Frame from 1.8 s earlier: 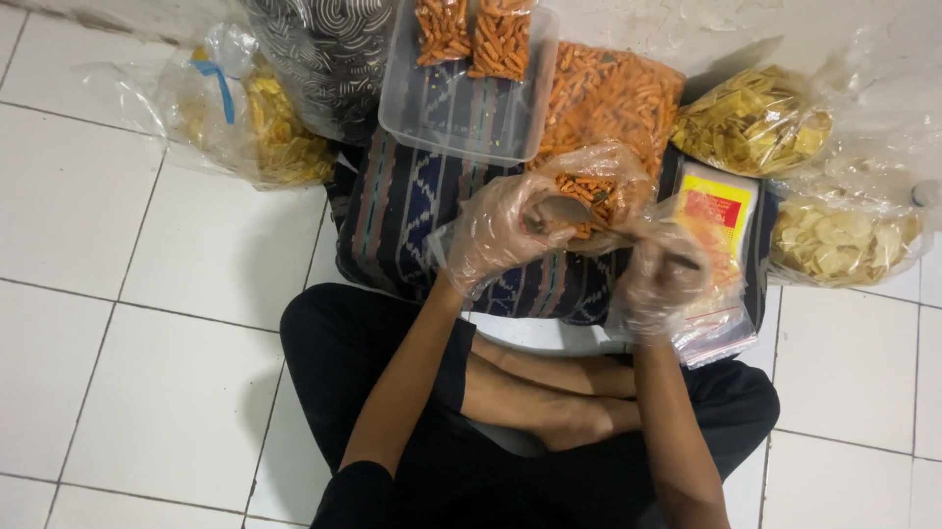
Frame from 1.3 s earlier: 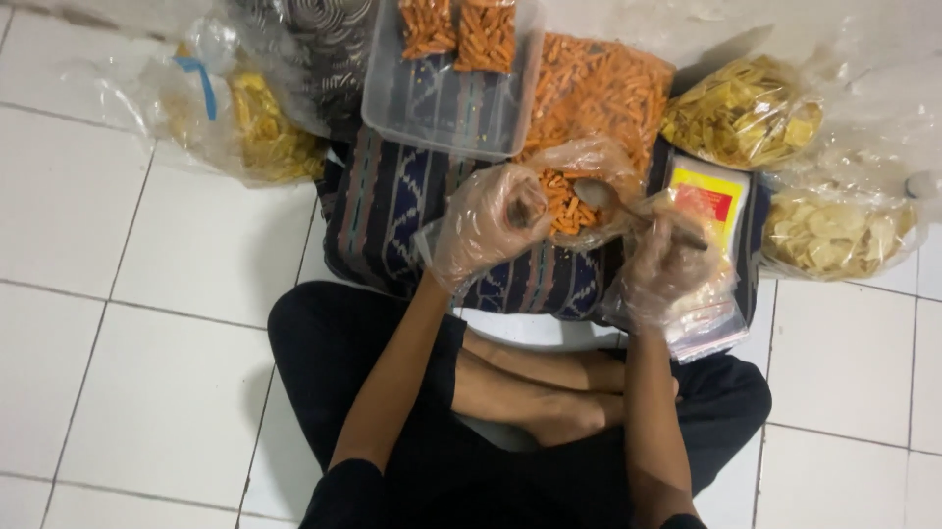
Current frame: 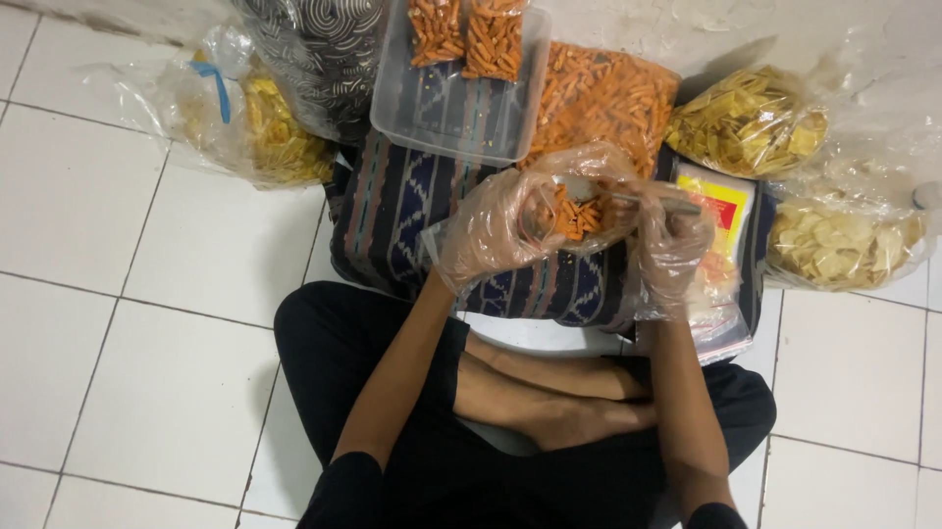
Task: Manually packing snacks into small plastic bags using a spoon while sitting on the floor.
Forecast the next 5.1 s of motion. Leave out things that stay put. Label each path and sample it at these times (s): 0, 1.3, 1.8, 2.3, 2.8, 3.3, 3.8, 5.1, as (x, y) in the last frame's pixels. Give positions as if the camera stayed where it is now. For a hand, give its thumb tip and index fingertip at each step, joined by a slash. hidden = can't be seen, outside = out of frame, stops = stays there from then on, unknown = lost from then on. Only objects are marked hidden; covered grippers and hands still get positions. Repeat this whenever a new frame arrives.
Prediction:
metal spoon: (624, 195) (632, 214) (648, 217) (629, 225) (620, 240) (623, 230) (620, 219) (640, 228)
small clear plastic bag: (518, 223) (522, 223) (525, 223) (535, 228) (535, 224) (545, 224) (553, 222) (545, 218)
left hand: (567, 242)/(551, 193) (579, 229)/(566, 193) (578, 231)/(563, 186) (605, 231)/(585, 191) (580, 231)/(565, 196) (590, 237)/(574, 201) (597, 237)/(589, 194) (593, 238)/(581, 186)
right hand: (634, 184)/(630, 195) (659, 203)/(642, 211) (691, 212)/(681, 224) (655, 224)/(639, 235) (633, 255)/(630, 254) (617, 241)/(613, 219) (610, 226)/(610, 207) (663, 211)/(640, 228)

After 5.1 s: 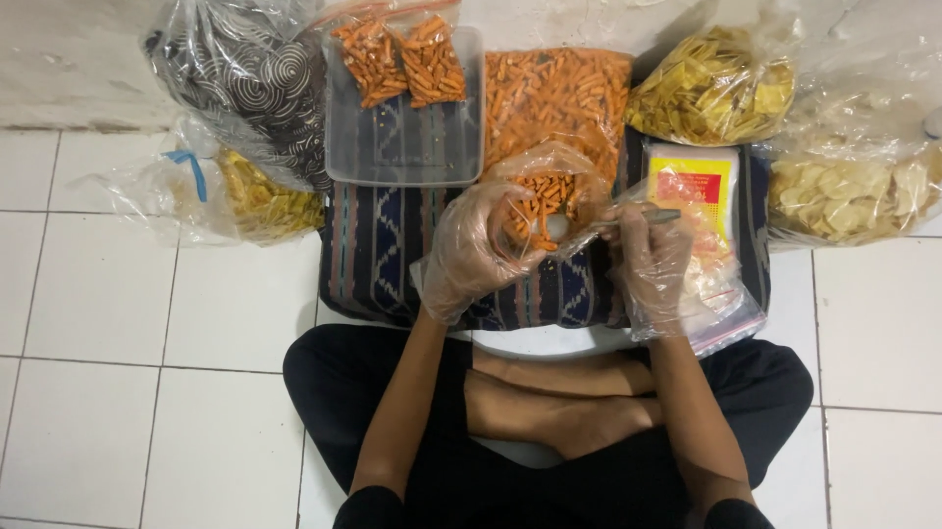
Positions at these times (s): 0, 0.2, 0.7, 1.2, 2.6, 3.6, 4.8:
metal spoon: (606, 222) (621, 217) (644, 219) (605, 240) (627, 233) (614, 215) (582, 224)
small clear plastic bag: (497, 235) (498, 234) (497, 234) (496, 236) (474, 243) stops
left hand: (550, 246)/(525, 197) (557, 256)/(526, 199) (555, 260)/(521, 198) (558, 260)/(523, 200) (525, 259)/(496, 208) (522, 218)/(510, 206) (530, 236)/(510, 201)
right hand: (625, 202)/(607, 222) (638, 196)/(620, 218) (685, 205)/(662, 221) (648, 227)/(624, 239) (642, 236)/(642, 227) (618, 194)/(601, 211) (603, 208)/(588, 216)

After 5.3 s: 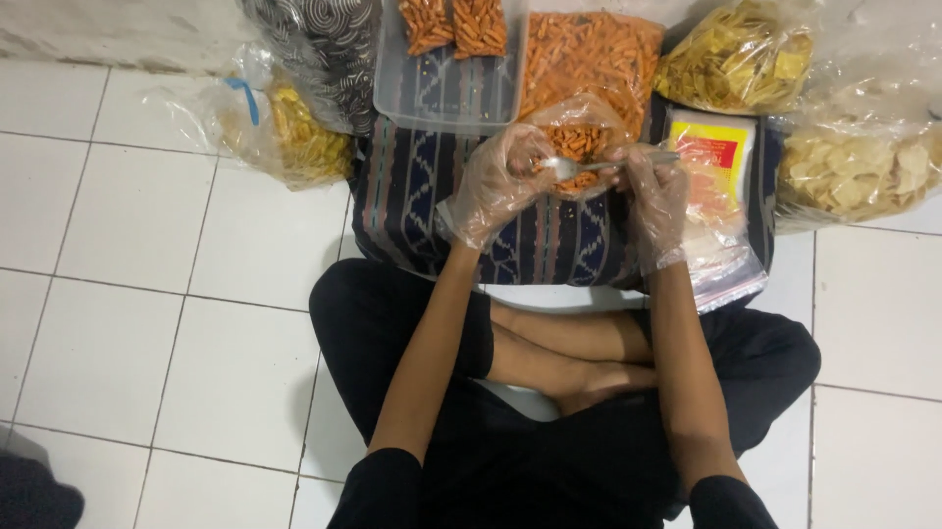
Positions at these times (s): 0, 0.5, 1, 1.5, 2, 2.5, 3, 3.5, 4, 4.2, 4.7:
metal spoon: (606, 165) (613, 161) (608, 161) (607, 158) (620, 153) (648, 152) (617, 158) (636, 157) (598, 180) (614, 170) (616, 160)
left hand: (566, 176)/(543, 138) (563, 169)/(545, 141) (561, 169)/(540, 139) (567, 173)/(541, 135) (564, 166)/(538, 130) (569, 166)/(538, 133) (562, 166)/(536, 124) (539, 144)/(527, 130) (542, 148)/(527, 131) (547, 152)/(530, 131) (558, 146)/(538, 128)
right hand: (630, 145)/(613, 153) (633, 145)/(615, 152) (631, 144)/(615, 150) (627, 135)/(612, 156) (641, 139)/(628, 142) (687, 135)/(670, 147) (636, 146)/(623, 153) (661, 153)/(645, 156) (601, 173)/(595, 185) (632, 166)/(617, 174) (622, 156)/(609, 163)

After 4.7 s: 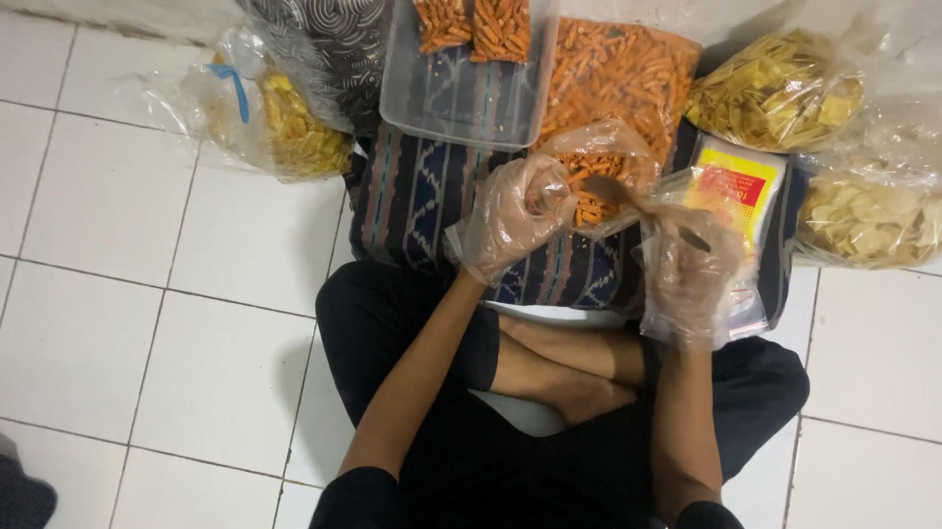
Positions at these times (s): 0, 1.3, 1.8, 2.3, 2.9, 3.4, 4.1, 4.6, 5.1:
metal spoon: (645, 212) (636, 211) (651, 207) (633, 194) (663, 195) (679, 210) (633, 211) (665, 207) (684, 215)
left hand: (581, 185)/(561, 163) (563, 191)/(551, 182) (569, 191)/(554, 180) (579, 201)/(555, 160) (584, 208)/(548, 153) (584, 215)/(555, 170) (584, 212)/(553, 158) (584, 225)/(563, 168) (598, 226)/(577, 170)
right hand: (653, 211)/(636, 211) (651, 200)/(637, 214) (674, 208)/(652, 215) (651, 191)/(633, 229) (693, 186)/(670, 192) (723, 206)/(693, 207) (658, 202)/(639, 216) (696, 197)/(682, 205) (720, 208)/(694, 211)

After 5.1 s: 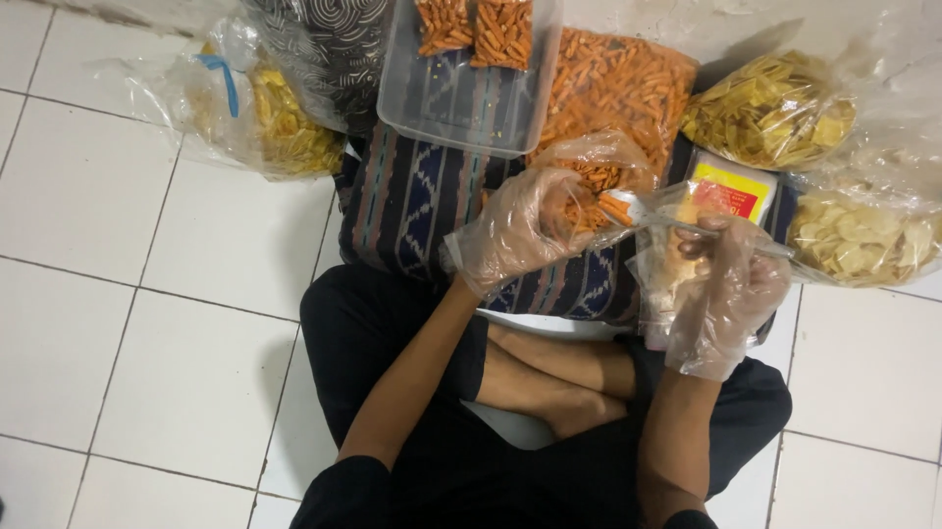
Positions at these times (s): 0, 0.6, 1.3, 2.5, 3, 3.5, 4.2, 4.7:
metal spoon: (689, 228) (653, 228) (637, 239) (621, 208) (602, 217) (629, 228) (645, 225) (606, 205)
small clear plastic bag: (548, 216) (543, 217) (536, 217) (517, 202) (528, 212) (529, 211) stops
left hand: (600, 236)/(581, 179) (596, 236)/(579, 180) (592, 233)/(574, 179) (571, 233)/(546, 173) (583, 228)/(547, 175) (596, 213)/(546, 155) (575, 215)/(535, 150) (583, 213)/(543, 145)
right hand: (726, 222)/(698, 224) (691, 219)/(662, 229) (670, 237)/(647, 238) (625, 212)/(614, 201) (601, 234)/(590, 215) (628, 245)/(624, 226) (646, 222)/(640, 211) (603, 215)/(599, 200)

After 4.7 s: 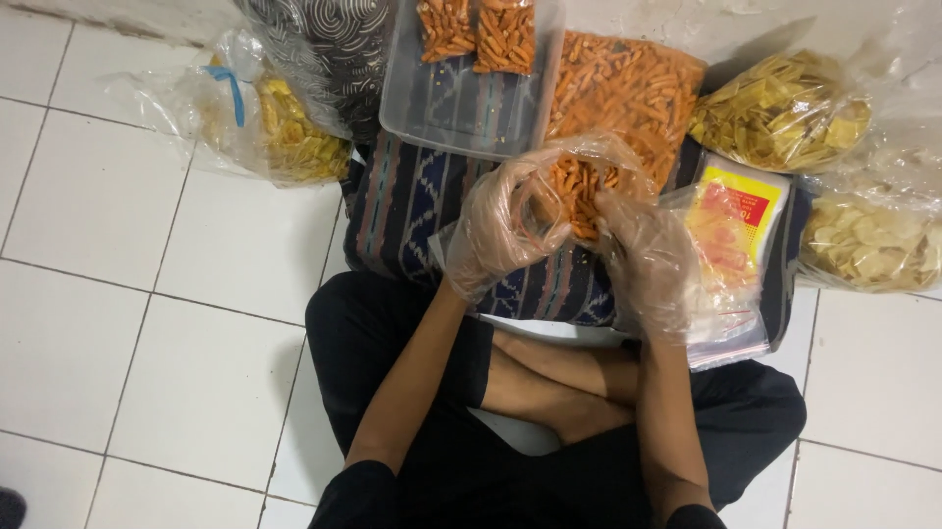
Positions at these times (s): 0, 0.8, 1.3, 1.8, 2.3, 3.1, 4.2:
metal spoon: (611, 210) (649, 206) (657, 211) (654, 217) (663, 219) (670, 243) (662, 251)
left hand: (584, 220)/(542, 153) (589, 236)/(560, 147) (587, 266)/(559, 167) (576, 241)/(551, 176) (576, 231)/(545, 181) (574, 222)/(555, 191) (576, 239)/(549, 183)
right hand: (608, 220)/(603, 206) (662, 192)/(657, 205) (676, 198)/(664, 211) (661, 195)/(655, 211) (707, 213)/(688, 223) (716, 230)/(690, 244) (701, 263)/(702, 255)

